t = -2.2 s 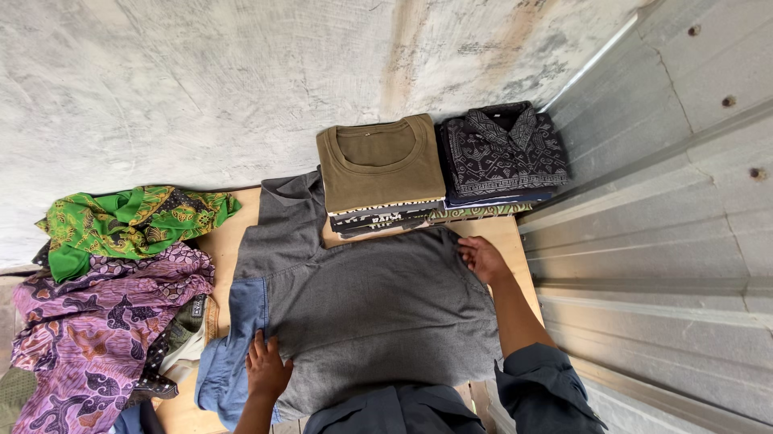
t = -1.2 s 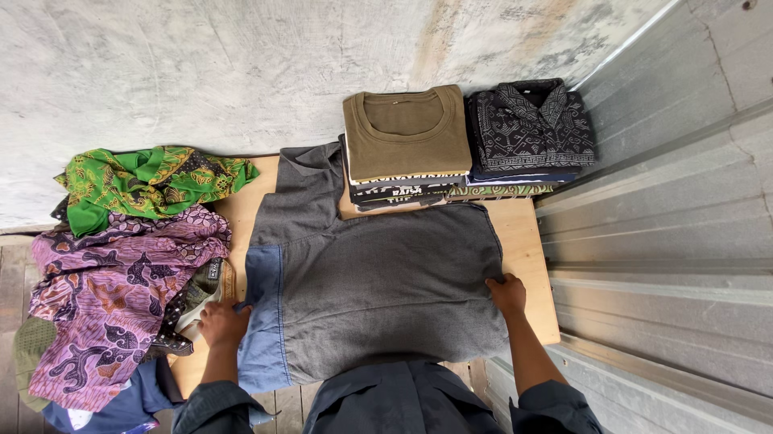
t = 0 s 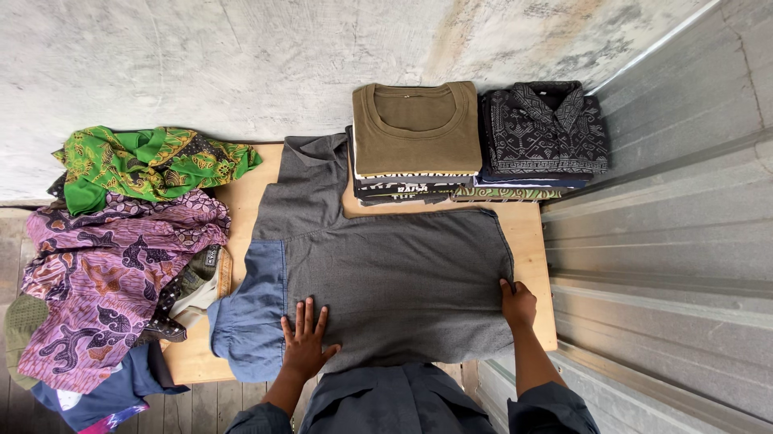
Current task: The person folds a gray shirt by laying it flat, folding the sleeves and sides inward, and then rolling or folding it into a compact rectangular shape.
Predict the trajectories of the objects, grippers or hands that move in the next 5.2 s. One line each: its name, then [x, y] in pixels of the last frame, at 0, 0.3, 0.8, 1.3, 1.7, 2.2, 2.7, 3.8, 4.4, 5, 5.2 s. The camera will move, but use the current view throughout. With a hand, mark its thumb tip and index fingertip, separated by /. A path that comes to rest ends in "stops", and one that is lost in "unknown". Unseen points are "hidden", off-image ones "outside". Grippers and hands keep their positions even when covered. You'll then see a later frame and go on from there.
left hand: [340, 345]/[325, 305] [350, 357]/[335, 315] [309, 276]/[292, 253] [277, 218]/[268, 217] [281, 210]/[267, 204] [276, 200]/[258, 195] [270, 240]/[269, 236] [351, 302]/[338, 274] [387, 292]/[375, 263] [391, 288]/[378, 260] [376, 284]/[361, 257]
right hand: [501, 276]/[508, 294] [512, 287]/[519, 303] [489, 259]/[501, 245] [492, 231]/[497, 222] [497, 228]/[502, 216] [384, 227]/[386, 223] [352, 227]/[356, 226] [453, 294]/[466, 266] [401, 290]/[410, 260] [474, 238]/[489, 213] [460, 251]/[478, 226]

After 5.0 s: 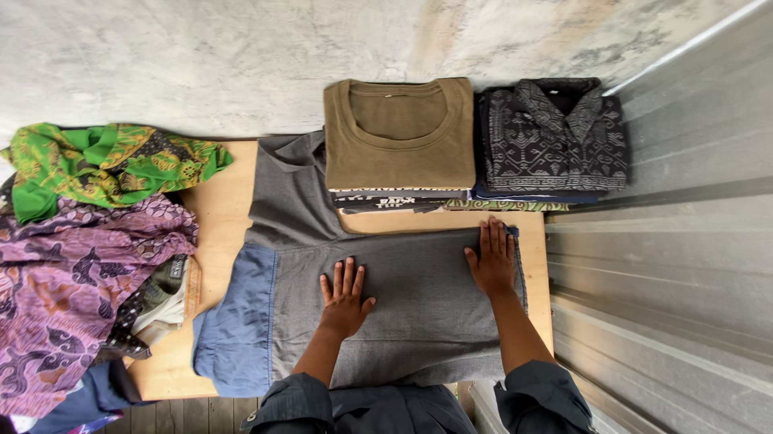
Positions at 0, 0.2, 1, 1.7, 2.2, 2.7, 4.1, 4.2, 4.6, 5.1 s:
gray shirt with blue yoke: [372, 307] [372, 307] [372, 307] [369, 300] [373, 301] [372, 305] [367, 330] stops
left hand: [374, 299]/[361, 267] [357, 294]/[343, 263] [273, 253]/[245, 237] [234, 218]/[234, 218] [255, 241]/[247, 234] [235, 254]/[224, 249] [229, 336]/[222, 336] [224, 317]/[214, 325] [225, 295]/[198, 288] [211, 296]/[214, 302]
right hand: [467, 247]/[486, 221] [449, 263]/[471, 238] [492, 277]/[516, 253] [508, 246]/[509, 240] [505, 256]/[504, 247] [509, 263]/[509, 255] [508, 336]/[515, 327] [517, 327]/[529, 318] [507, 311]/[533, 298] [506, 309]/[529, 284]

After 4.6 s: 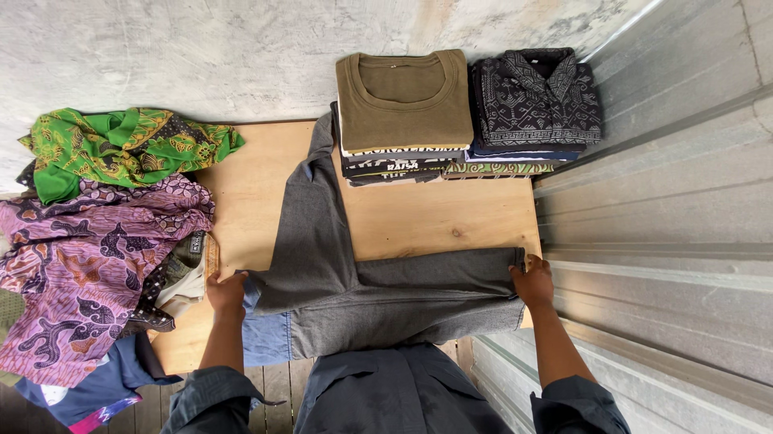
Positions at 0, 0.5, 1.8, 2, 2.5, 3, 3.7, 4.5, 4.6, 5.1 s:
gray shirt with blue yoke: [379, 299] [382, 300] [379, 293] [379, 287] [378, 275] stops
left hand: [247, 268]/[220, 264] [233, 271]/[235, 277] [254, 269]/[252, 266] [249, 254]/[250, 253] [245, 224]/[245, 219] [279, 246]/[269, 235] [321, 179]/[311, 161] [322, 354]/[325, 349] [327, 355]/[323, 352] [298, 230]/[300, 212]
right hand: [507, 263]/[529, 250] [506, 261]/[525, 238] [505, 241]/[510, 242] [505, 229]/[509, 230] [502, 202]/[511, 199] [473, 253]/[473, 238] [462, 262]/[473, 235] [458, 269]/[474, 236] [458, 268]/[474, 235] [455, 263]/[473, 234]

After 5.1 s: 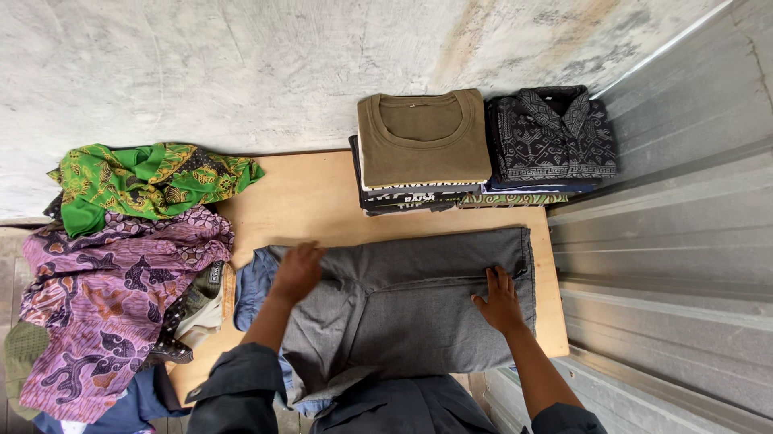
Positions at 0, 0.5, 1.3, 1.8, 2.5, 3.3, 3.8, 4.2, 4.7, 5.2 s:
left hand: [317, 263]/[319, 246] [296, 253]/[298, 246] [268, 246]/[270, 244] [334, 253]/[334, 243] [381, 284]/[366, 250] [397, 286]/[387, 256] [322, 258]/[304, 238] [295, 274]/[282, 263] [326, 364]/[322, 344] [374, 376]/[370, 363]
right hand: [472, 296]/[490, 267] [494, 282]/[498, 261] [517, 231]/[522, 229] [456, 242]/[462, 236] [438, 268]/[449, 242] [407, 277]/[415, 248] [402, 281]/[411, 251] [402, 284]/[412, 252] [383, 328]/[379, 299] [403, 395]/[385, 346]

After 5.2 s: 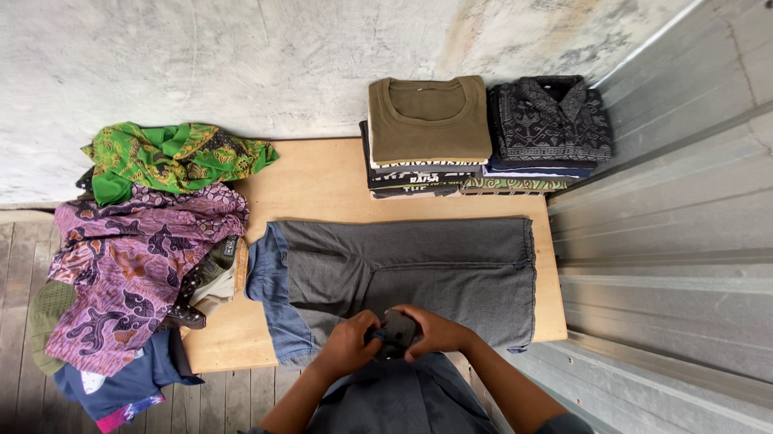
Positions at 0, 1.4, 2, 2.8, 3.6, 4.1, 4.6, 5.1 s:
left hand: [378, 340]/[375, 328] [320, 326]/[327, 317] [359, 307]/[358, 268] [308, 258]/[310, 253] [297, 236]/[295, 234] [327, 255]/[328, 246] [292, 245]/[297, 238] [293, 240]/[297, 235]
right hand: [406, 358]/[389, 316] [440, 368]/[416, 362] [424, 359]/[406, 353] [497, 251]/[496, 246] [514, 233]/[519, 231] [446, 267]/[445, 272] [372, 292]/[369, 290] [373, 287]/[374, 287]

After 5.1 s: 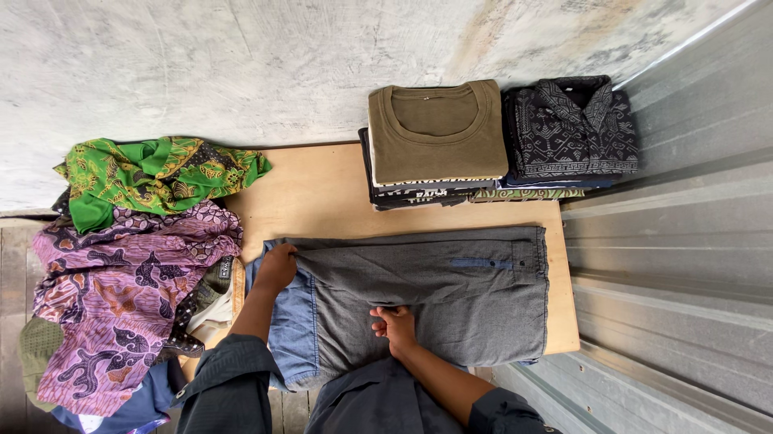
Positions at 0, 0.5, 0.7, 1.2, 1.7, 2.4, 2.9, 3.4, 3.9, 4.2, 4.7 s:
left hand: [291, 255]/[296, 249] [289, 253]/[293, 245] [292, 255]/[292, 248] [289, 246]/[293, 238] [295, 238]/[289, 225] [369, 318]/[370, 291] [324, 268]/[291, 237] [387, 303]/[364, 258] [385, 330]/[367, 263] [334, 338]/[313, 303] [291, 344]/[264, 341]
right hand: [378, 305]/[379, 304] [382, 315]/[385, 316] [380, 317]/[384, 320] [516, 230]/[520, 209] [517, 224]/[528, 212] [383, 330]/[378, 297] [369, 299]/[368, 265] [402, 292]/[411, 256] [473, 285]/[497, 251] [505, 309]/[533, 283] [516, 334]/[553, 346]

